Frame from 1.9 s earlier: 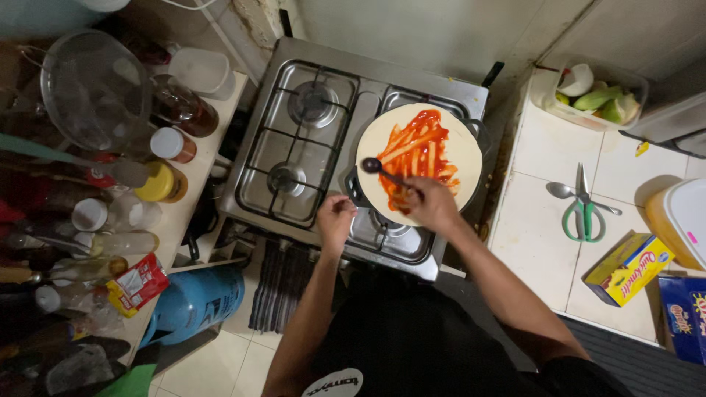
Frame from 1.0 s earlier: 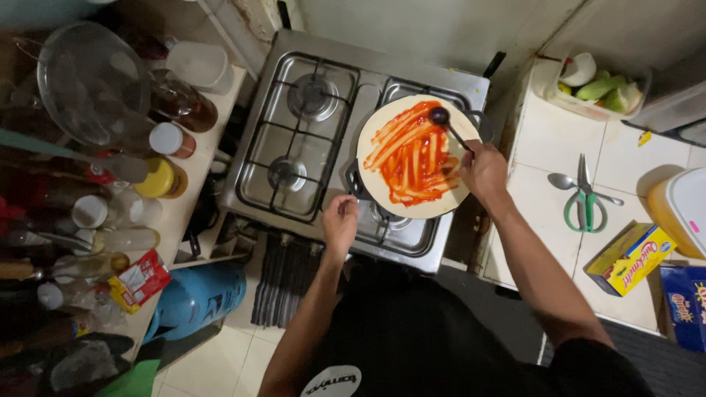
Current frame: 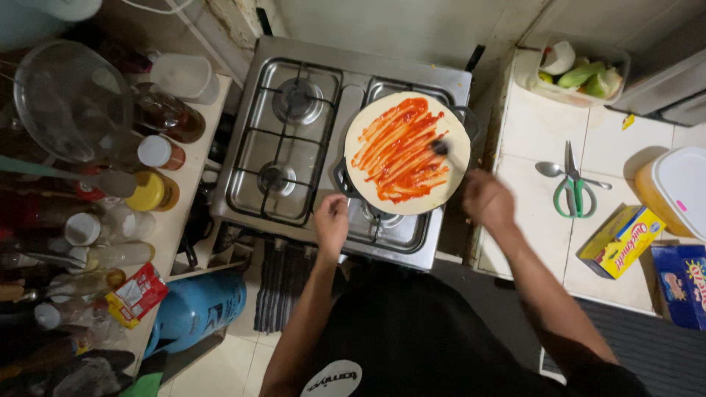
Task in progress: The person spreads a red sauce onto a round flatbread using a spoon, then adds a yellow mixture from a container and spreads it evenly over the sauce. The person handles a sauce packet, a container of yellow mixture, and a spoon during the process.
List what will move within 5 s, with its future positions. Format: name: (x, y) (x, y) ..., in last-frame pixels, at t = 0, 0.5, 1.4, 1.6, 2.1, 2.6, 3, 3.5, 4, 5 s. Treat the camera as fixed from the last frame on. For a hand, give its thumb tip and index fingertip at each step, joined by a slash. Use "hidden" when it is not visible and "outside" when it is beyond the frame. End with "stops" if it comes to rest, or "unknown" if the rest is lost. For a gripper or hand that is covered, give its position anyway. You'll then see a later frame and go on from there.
black long-handled spoon: (455, 162) (424, 212) (421, 178) (456, 178) (446, 183) (445, 185) stops
red and yellow sauce packet: (136, 294) (136, 294) (136, 294) (136, 294) (136, 294) (136, 294) (142, 302) (242, 260) (364, 195) (392, 153)
round flatbread with red sauce: (407, 153) (410, 155) (410, 164) stops
left hand: (344, 201)/(344, 198) (340, 192)/(334, 187) (326, 173)/(322, 175) (303, 205)/(301, 203) (222, 309)/(220, 310) (134, 311)/(141, 305) (133, 320)/(130, 319) (220, 297)/(213, 282) (322, 177)/(331, 174) (393, 169)/(405, 165)
right hand: (461, 204)/(458, 200) (466, 231)/(455, 215) (452, 192)/(438, 189) (477, 196)/(472, 185) (469, 193)/(471, 184) (366, 242)/(363, 236) (251, 301)/(244, 293) (221, 287)/(227, 280) (370, 219)/(372, 202) (382, 214)/(401, 165)

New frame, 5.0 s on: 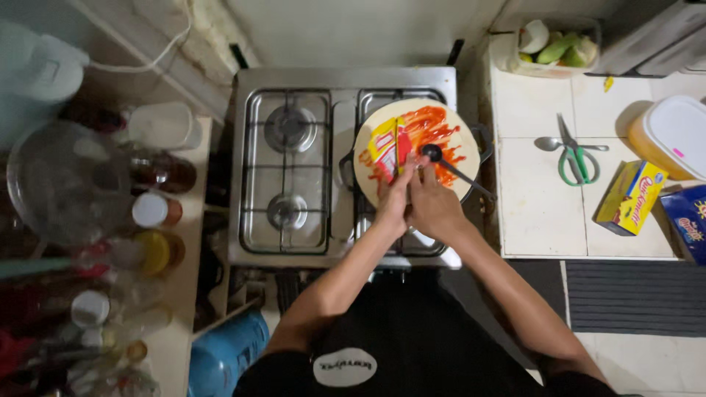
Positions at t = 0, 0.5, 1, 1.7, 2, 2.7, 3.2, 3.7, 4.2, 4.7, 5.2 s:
red and yellow sauce packet: (390, 150) (416, 154) (401, 164) (392, 162) (394, 173) (382, 177) (376, 176) (376, 169) (383, 180) (380, 192) (374, 204)
left hand: (404, 162)/(412, 156) (438, 192)/(437, 188) (423, 198)/(423, 194) (404, 189)/(405, 183) (401, 195)/(399, 182) (393, 187)/(389, 169) (383, 173)/(381, 168) (379, 158)/(381, 163) (385, 167)/(382, 171) (371, 201)/(373, 191) (371, 184)/(369, 172)
right hand: (406, 209)/(413, 156) (442, 186)/(432, 184) (422, 191)/(415, 194) (408, 185)/(405, 194) (409, 197)/(410, 193) (398, 182)/(397, 185) (387, 172)/(386, 180) (390, 161)/(388, 162) (385, 171)/(381, 164) (381, 186)/(379, 187) (377, 185)/(372, 182)

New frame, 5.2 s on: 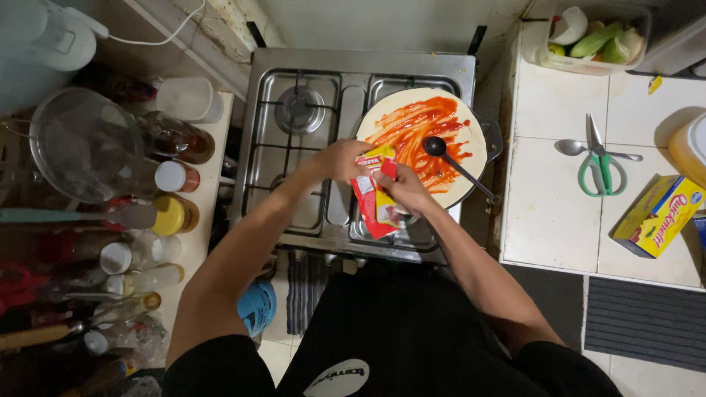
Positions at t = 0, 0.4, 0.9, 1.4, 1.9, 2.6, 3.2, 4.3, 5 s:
black long-handled spoon: (459, 169) (459, 169) (459, 169) (459, 169) (459, 169) (459, 169) (459, 169) (478, 141) (459, 119)
red and yellow sauce packet: (376, 190) (366, 198) (365, 186) (370, 196) (399, 181) (301, 238) (129, 373) (169, 309) (169, 309)
left hand: (370, 169)/(371, 156) (354, 177)/(351, 177) (361, 163)/(366, 153) (368, 168)/(363, 168) (381, 146)/(374, 150) (296, 209)/(301, 206) (160, 340)/(146, 349) (342, 196)/(336, 186) (338, 155)/(333, 147)
right hand: (376, 171)/(372, 167) (363, 176)/(357, 175) (376, 148)/(365, 160) (384, 148)/(371, 164) (400, 153)/(385, 156) (375, 221)/(370, 211) (337, 264)/(334, 259) (503, 166)/(496, 153) (469, 146)/(471, 149)

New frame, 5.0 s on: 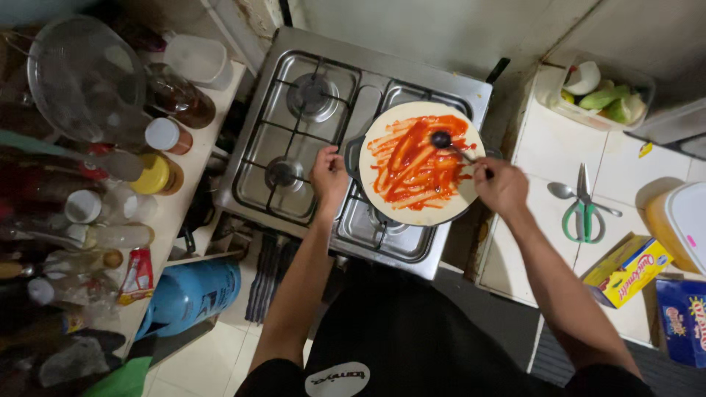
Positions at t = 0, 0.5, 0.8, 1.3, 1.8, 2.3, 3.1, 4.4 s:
black long-handled spoon: (461, 152) (402, 154) (406, 156) (424, 136) (427, 127) (418, 121) (435, 121) (441, 119)
right hand: (466, 180)/(466, 183) (431, 155)/(427, 153) (438, 161)/(432, 157) (439, 153)/(438, 149) (441, 147)/(437, 144) (432, 140)/(432, 138) (451, 141)/(449, 139) (451, 148)/(450, 145)

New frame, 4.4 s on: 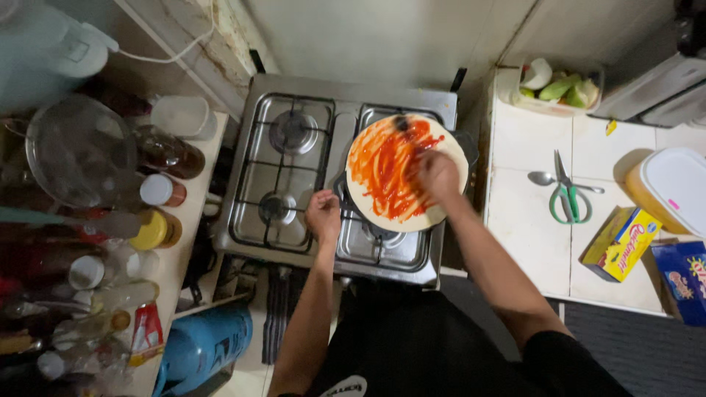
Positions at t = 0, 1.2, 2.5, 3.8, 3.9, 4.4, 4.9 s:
black long-handled spoon: (413, 140) (389, 171) (373, 167) (389, 188) (384, 180) (393, 165) (422, 192)
left hand: (336, 196)/(330, 192) (339, 197)/(332, 178) (325, 186)/(319, 178) (331, 185)/(323, 175) (331, 183)/(324, 174) (331, 178)/(325, 171) (325, 178)/(325, 171)
right hand: (425, 165)/(424, 162) (422, 179)/(410, 174) (400, 165)/(397, 163) (419, 179)/(410, 181) (414, 177)/(407, 178) (425, 178)/(416, 177) (448, 182)/(446, 183)

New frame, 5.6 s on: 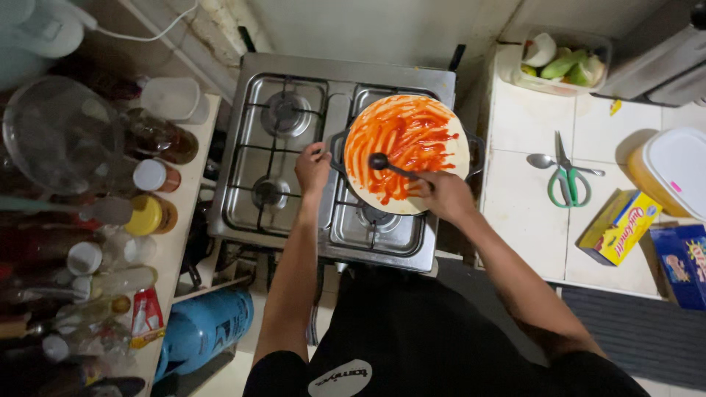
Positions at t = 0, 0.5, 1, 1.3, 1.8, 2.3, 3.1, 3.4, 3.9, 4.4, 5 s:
black long-handled spoon: (399, 171) (406, 174) (420, 120) (408, 116) (415, 111) (398, 126) (410, 120) (422, 119) (394, 147) (450, 125) (419, 160)
left hand: (328, 153)/(322, 144) (344, 214)/(335, 208) (373, 228)/(370, 223) (381, 232)/(385, 228) (382, 231)/(387, 227) (400, 230)/(405, 232) (426, 228)/(430, 227) (427, 227)/(431, 228) (423, 227)/(426, 226) (419, 228)/(424, 229) (414, 229)/(418, 227)
right hand: (426, 184)/(422, 176) (430, 188)/(430, 191) (432, 148)/(429, 149) (415, 142)/(414, 138) (417, 143)/(415, 137) (416, 147)/(417, 142) (417, 144)/(421, 144) (424, 156)/(426, 152) (427, 165)/(424, 155) (442, 163)/(445, 158) (451, 178)/(452, 168)

